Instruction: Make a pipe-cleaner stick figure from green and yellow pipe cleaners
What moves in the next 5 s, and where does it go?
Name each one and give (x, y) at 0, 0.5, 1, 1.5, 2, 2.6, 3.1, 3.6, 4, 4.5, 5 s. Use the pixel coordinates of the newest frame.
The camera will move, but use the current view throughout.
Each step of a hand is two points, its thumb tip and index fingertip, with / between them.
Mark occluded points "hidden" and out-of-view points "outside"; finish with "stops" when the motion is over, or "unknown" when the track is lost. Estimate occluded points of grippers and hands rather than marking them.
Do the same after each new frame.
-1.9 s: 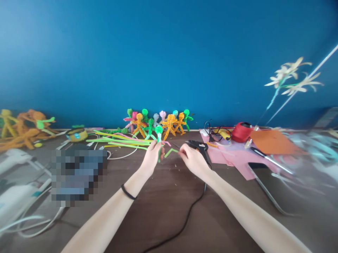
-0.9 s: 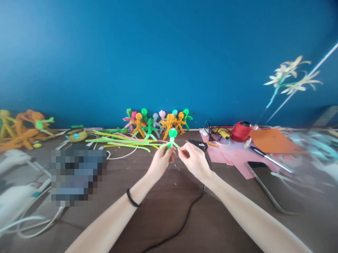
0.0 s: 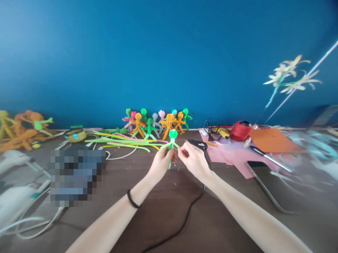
green pipe-cleaner figure: (172, 145) (172, 145) (171, 146) (170, 147) (171, 146) (171, 146) (174, 149) (175, 151) (174, 152) (173, 152) (170, 152)
left hand: (175, 149)/(176, 151) (170, 146)/(175, 152) (166, 143)/(171, 155) (170, 142)/(173, 148) (169, 143)/(171, 152) (170, 143)/(170, 150) (175, 148)/(176, 151) (178, 151)/(179, 152) (179, 150)/(177, 152) (174, 147)/(175, 154) (171, 146)/(171, 154)
right hand: (182, 149)/(184, 156) (181, 151)/(183, 157) (178, 151)/(174, 146) (178, 150)/(174, 148) (178, 151)/(174, 148) (178, 151)/(174, 149) (177, 149)/(180, 152) (178, 149)/(181, 152) (177, 149)/(178, 149) (176, 149)/(178, 149) (175, 152)/(175, 149)

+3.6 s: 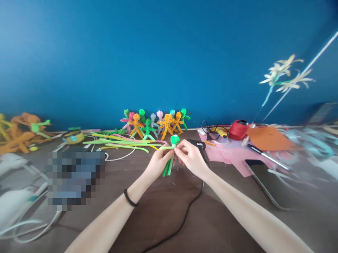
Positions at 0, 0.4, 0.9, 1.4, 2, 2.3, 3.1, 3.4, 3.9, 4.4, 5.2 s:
left hand: (176, 150)/(176, 152) (176, 150)/(175, 152) (171, 147)/(172, 154) (169, 146)/(169, 155) (169, 146)/(170, 154) (173, 149)/(171, 155) (175, 151)/(174, 159) (176, 151)/(176, 159) (178, 153)/(177, 160) stops

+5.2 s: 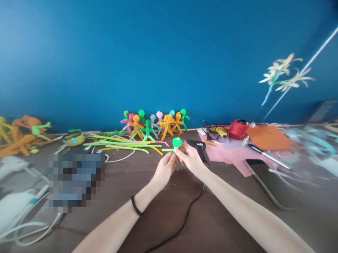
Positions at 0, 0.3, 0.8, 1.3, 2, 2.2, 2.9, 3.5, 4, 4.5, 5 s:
green pipe-cleaner figure: (176, 152) (175, 152) (169, 149) (136, 137) (134, 138) (135, 138) (132, 138) (133, 138) (133, 137) (128, 136) (127, 138)
short light-green pipe cleaner: (174, 150) (173, 150) (169, 148) (135, 134) (134, 137) (135, 137) (132, 137) (133, 137) (133, 136) (127, 134) (124, 136)
long yellow pipe cleaner: hidden hidden hidden hidden hidden hidden (126, 140) (126, 141) (150, 132) (161, 125) (160, 126)
left hand: (179, 153)/(176, 162) (178, 153)/(174, 161) (172, 150)/(170, 158) (140, 137)/(140, 142) (138, 138)/(140, 146) (138, 139)/(141, 145) (133, 141)/(138, 146) (135, 140)/(138, 145) (135, 139)/(137, 145) (132, 135)/(135, 140) (134, 137)/(130, 136)
right hand: (173, 151)/(177, 152) (173, 151)/(177, 152) (172, 152)/(173, 148) (173, 148)/(171, 146) (150, 148)/(148, 150) (158, 146)/(157, 147) (154, 143)/(151, 141) (154, 143)/(151, 145) (179, 132)/(177, 134) (186, 122)/(185, 127) (193, 123)/(194, 128)

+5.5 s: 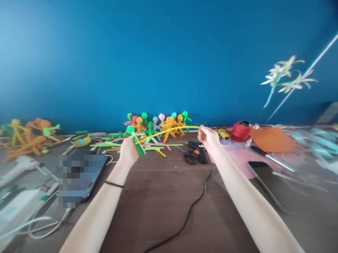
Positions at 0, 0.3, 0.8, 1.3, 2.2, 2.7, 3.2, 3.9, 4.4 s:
green pipe-cleaner figure: (135, 139) (139, 140) (152, 139) (160, 141) (163, 143) (161, 144) (167, 152) (172, 168) (166, 153)
short light-green pipe cleaner: (133, 135) (139, 134) (152, 134) (160, 135) (164, 138) (162, 138) (170, 150) (177, 165) (166, 147)
long yellow pipe cleaner: (168, 130) (172, 128) (186, 147) (188, 150) (189, 150) (191, 156) (199, 156) (201, 149) (199, 149)
left hand: (135, 136)/(140, 134) (143, 137)/(146, 135) (157, 136)/(158, 139) (160, 139)/(164, 136) (166, 140)/(166, 141) (162, 140)/(160, 142) (170, 152)/(166, 155) (177, 168)/(176, 171) (167, 153)/(170, 154)
right hand: (199, 125)/(201, 130) (202, 127)/(201, 132) (175, 136)/(173, 134) (166, 143)/(169, 145) (168, 142)/(170, 143) (170, 147)/(168, 145) (176, 147)/(174, 149) (172, 159)/(175, 161) (169, 150)/(171, 156)

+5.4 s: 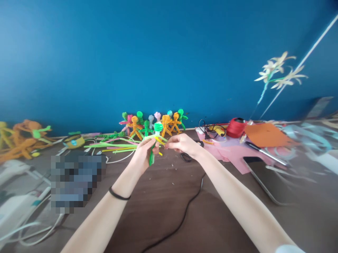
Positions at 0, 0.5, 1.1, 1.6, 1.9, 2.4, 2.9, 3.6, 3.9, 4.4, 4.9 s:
green pipe-cleaner figure: (155, 141) (156, 141) (156, 140) (165, 148) (169, 157) (167, 160) (157, 164) (155, 144) (156, 144) (152, 142) (153, 142)
short light-green pipe cleaner: (157, 136) (157, 136) (158, 137) (167, 146) (173, 155) (172, 159) (165, 151) (156, 140) (157, 140) (153, 136) (155, 138)
long yellow pipe cleaner: (182, 147) (182, 147) (184, 151) (187, 153) (188, 148) (192, 144) (191, 148) (186, 150) (186, 150) (178, 147) (180, 154)
left hand: (158, 140)/(156, 145) (158, 138)/(156, 144) (158, 140)/(155, 143) (165, 148)/(162, 150) (172, 155)/(170, 156) (170, 160)/(171, 167) (162, 157)/(162, 161) (157, 142)/(159, 145) (158, 143)/(160, 147) (153, 138)/(155, 144) (153, 139)/(156, 147)
right hand: (165, 147)/(167, 149) (165, 144)/(168, 148) (166, 149)/(162, 147) (171, 155)/(168, 157) (172, 147)/(169, 149) (166, 145)/(165, 149) (160, 154)/(162, 157) (162, 153)/(162, 156) (161, 153)/(162, 157) (168, 144)/(169, 148) (165, 148)/(165, 151)

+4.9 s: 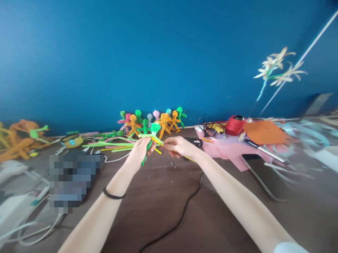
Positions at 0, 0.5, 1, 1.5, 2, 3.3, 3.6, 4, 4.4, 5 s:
green pipe-cleaner figure: (151, 141) (162, 147) (177, 162) (175, 164) (164, 156) (156, 144) (164, 151) (170, 162) (166, 165) (158, 148)
short light-green pipe cleaner: (153, 136) (164, 143) (181, 158) (180, 160) (171, 152) (158, 139) (168, 147) (175, 162) (174, 163) (159, 143)
long yellow pipe cleaner: (178, 153) (185, 154) (184, 149) (182, 142) (189, 143) (177, 146) (182, 147) (179, 143) (187, 143) (184, 148)
left hand: (151, 138)/(154, 145) (162, 145)/(166, 152) (179, 159)/(183, 164) (178, 161)/(179, 164) (165, 150)/(169, 152) (158, 142)/(156, 144) (166, 150)/(164, 152) (174, 162)/(170, 162) (174, 164)/(173, 165) (161, 149)/(159, 147)
right hand: (163, 147)/(163, 150) (167, 147)/(168, 150) (172, 151)/(170, 152) (172, 148)/(171, 147) (170, 149)/(170, 150) (168, 145)/(169, 149) (170, 146)/(172, 148) (170, 147)/(170, 148) (164, 153)/(167, 155) (162, 151)/(160, 152)

